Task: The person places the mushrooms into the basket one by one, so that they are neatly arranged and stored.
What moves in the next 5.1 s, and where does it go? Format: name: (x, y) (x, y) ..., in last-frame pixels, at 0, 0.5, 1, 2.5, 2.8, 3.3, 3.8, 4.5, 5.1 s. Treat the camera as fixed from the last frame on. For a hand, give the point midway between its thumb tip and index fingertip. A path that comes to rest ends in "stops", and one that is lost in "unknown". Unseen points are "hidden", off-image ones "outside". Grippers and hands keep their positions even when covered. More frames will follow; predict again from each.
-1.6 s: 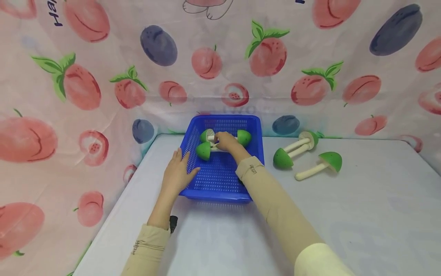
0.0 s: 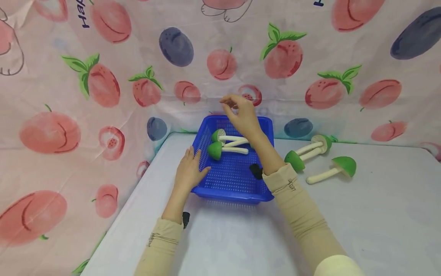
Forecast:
green-capped toy mushroom: (337, 169) (337, 169) (337, 169) (335, 170) (335, 170) (336, 167) (343, 171) (336, 156) (312, 152)
right hand: (223, 103) (257, 118) (305, 136) (343, 166) (340, 164) (342, 166) (347, 170) (340, 156) (317, 153)

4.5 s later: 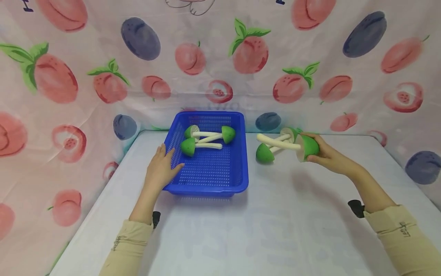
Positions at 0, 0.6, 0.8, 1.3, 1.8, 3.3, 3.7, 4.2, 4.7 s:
green-capped toy mushroom: (298, 146) (277, 143) (272, 142) (255, 145) (242, 146) (219, 146) stops
right hand: (303, 146) (283, 145) (277, 142) (259, 145) (245, 148) (221, 147) (221, 148) (221, 146) (222, 150)

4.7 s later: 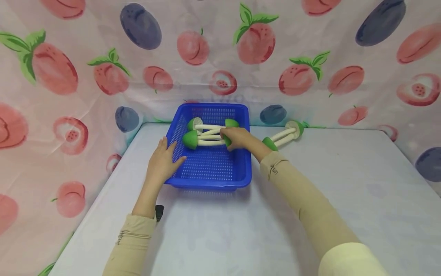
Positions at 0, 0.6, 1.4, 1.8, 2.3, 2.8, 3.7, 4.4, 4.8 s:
right hand: (226, 145) (224, 142) (224, 143) (223, 141) (222, 139) (223, 138) (221, 135) (227, 142) (240, 143)

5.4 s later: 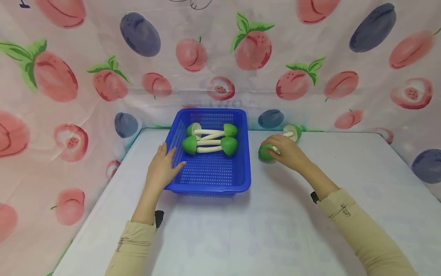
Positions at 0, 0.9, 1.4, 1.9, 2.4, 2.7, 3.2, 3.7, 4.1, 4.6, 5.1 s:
green-capped toy mushroom: (267, 153) (267, 153) (267, 153) (274, 149) (278, 153) (278, 155) (277, 154) (277, 156) (275, 150) (272, 145) (269, 144)
right hand: (265, 148) (284, 148) (286, 146) (285, 145) (286, 149) (284, 150) (284, 150) (281, 151) (280, 149) (276, 147) (271, 145)

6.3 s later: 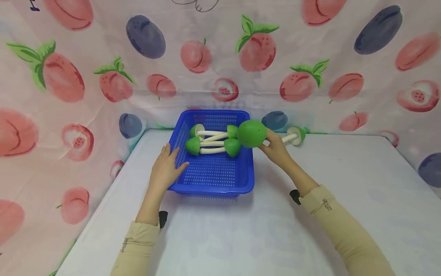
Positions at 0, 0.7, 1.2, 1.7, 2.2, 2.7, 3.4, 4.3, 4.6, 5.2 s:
green-capped toy mushroom: (255, 135) (239, 124) (216, 113) (194, 105) (182, 116) (183, 135) (192, 153) (197, 161) stops
right hand: (254, 137) (239, 126) (219, 117) (196, 113) (187, 122) (193, 139) (205, 157) (210, 162) (211, 162) (206, 154)

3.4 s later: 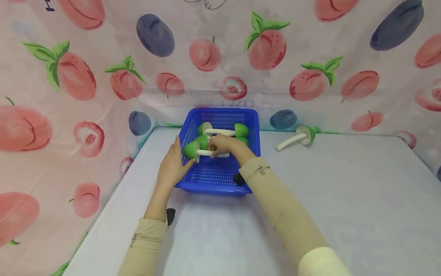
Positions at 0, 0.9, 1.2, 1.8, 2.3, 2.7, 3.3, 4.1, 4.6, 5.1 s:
green-capped toy mushroom: (199, 151) (205, 159) stops
right hand: (212, 156) (218, 161) (219, 160) (213, 152) (208, 149) (205, 144) (209, 136) (235, 145) (264, 146) (283, 146)

